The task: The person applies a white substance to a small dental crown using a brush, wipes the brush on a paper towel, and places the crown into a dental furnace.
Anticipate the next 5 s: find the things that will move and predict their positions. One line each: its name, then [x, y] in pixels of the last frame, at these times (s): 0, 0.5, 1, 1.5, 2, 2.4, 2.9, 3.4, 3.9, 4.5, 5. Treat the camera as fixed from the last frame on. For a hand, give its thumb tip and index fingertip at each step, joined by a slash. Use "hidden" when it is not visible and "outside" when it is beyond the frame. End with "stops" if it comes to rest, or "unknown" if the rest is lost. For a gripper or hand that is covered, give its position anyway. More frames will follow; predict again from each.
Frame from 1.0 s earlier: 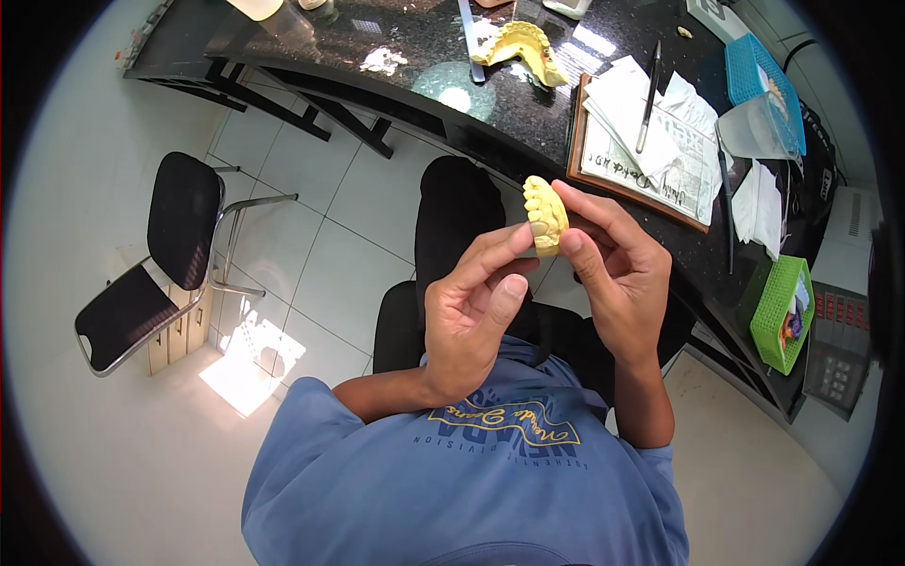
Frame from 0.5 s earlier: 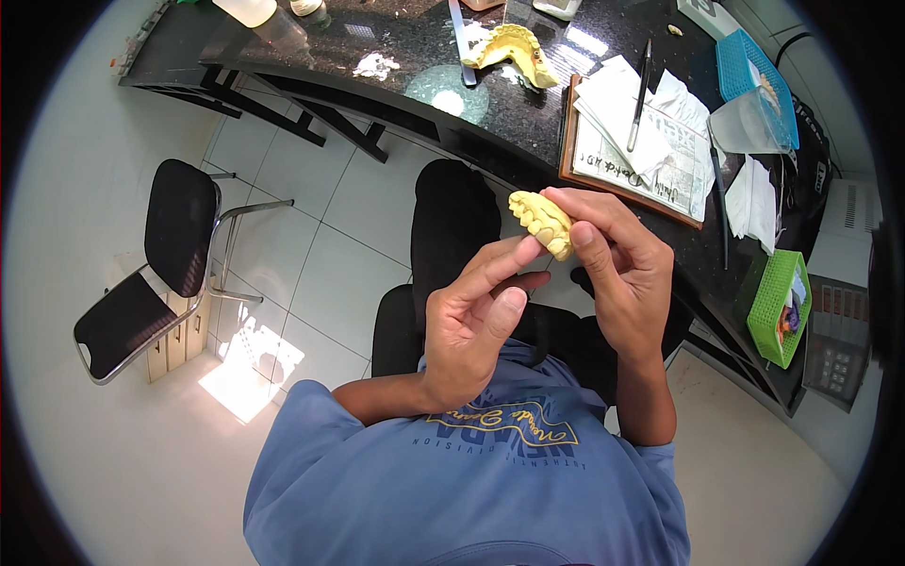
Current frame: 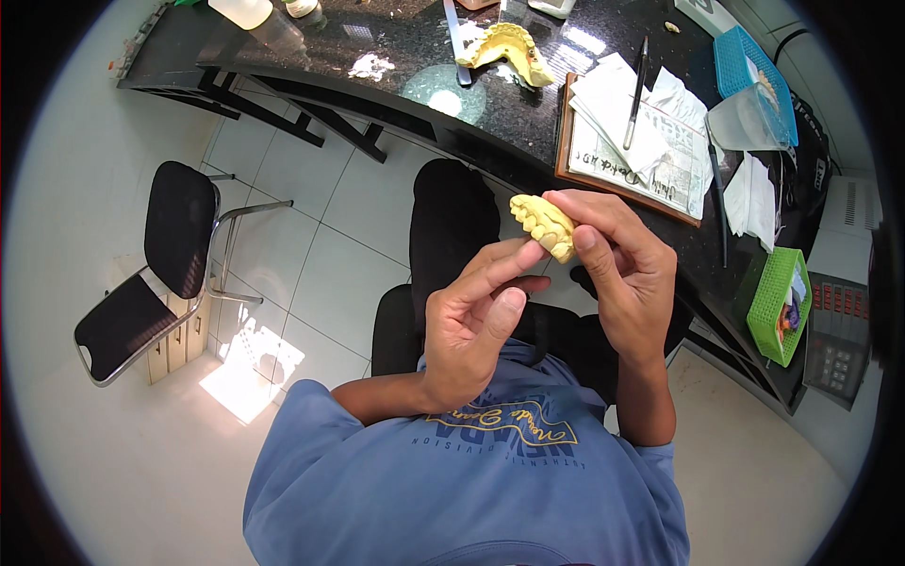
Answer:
yellow dental cast with teeth: [543, 226] [548, 233] [554, 236] [752, 254] [788, 100] [756, 75] [766, 82] stops
left hand: [517, 295]/[539, 246] [524, 300]/[546, 257] [531, 305]/[553, 258] [566, 320]/[597, 279] [463, 223]/[460, 188] [466, 216]/[461, 184] [468, 216]/[464, 187] [482, 213]/[481, 186] [317, 20]/[317, 8] outside [458, 66]/[468, 50]
right hand: [576, 230]/[557, 201] [560, 252]/[560, 210] [570, 259]/[574, 214] [755, 282]/[763, 229] [798, 96]/[790, 97] [762, 70]/[762, 75] unknown

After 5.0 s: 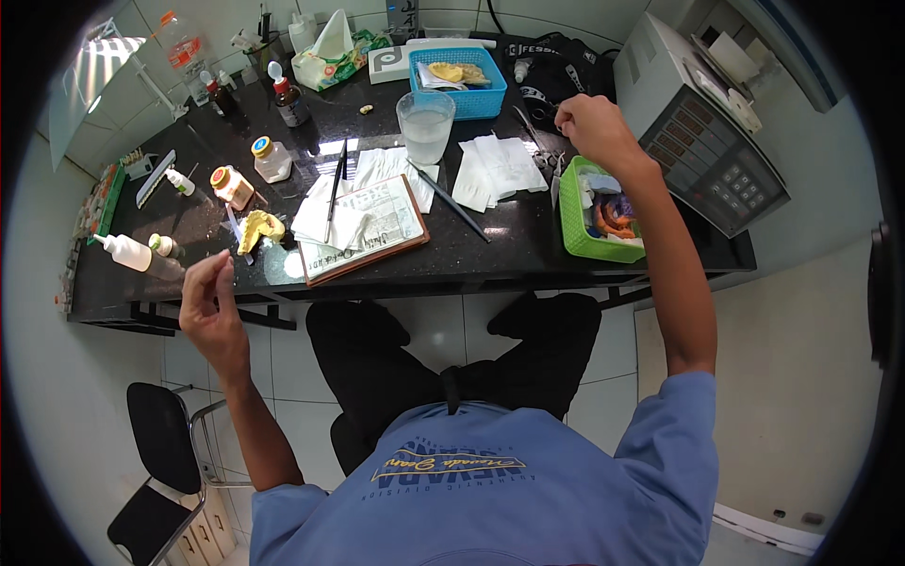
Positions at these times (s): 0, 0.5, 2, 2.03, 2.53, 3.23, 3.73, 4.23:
long metal tweezers: hidden [657, 220] [767, 161] [766, 161] [736, 137] [719, 134] [725, 139] [773, 107]
white firing pad with dental crown: [704, 76] [704, 76] [704, 76] [704, 76] [704, 76] [704, 76] [716, 86] [753, 68]
left hand: [225, 268]/[225, 256] [197, 355]/[193, 349] [652, 133]/[658, 107] [664, 126]/[669, 101] [738, 100]/[735, 77] [705, 55]/[699, 36] [710, 64]/[706, 43] [720, 95]/[715, 70]
right hand: [569, 122]/[564, 121] [673, 174]/[673, 168] [768, 173]/[747, 169] [767, 171]/[746, 168] [732, 138]/[714, 140] [717, 136]/[699, 139] [721, 140]/[706, 144] [769, 112]/[758, 113]

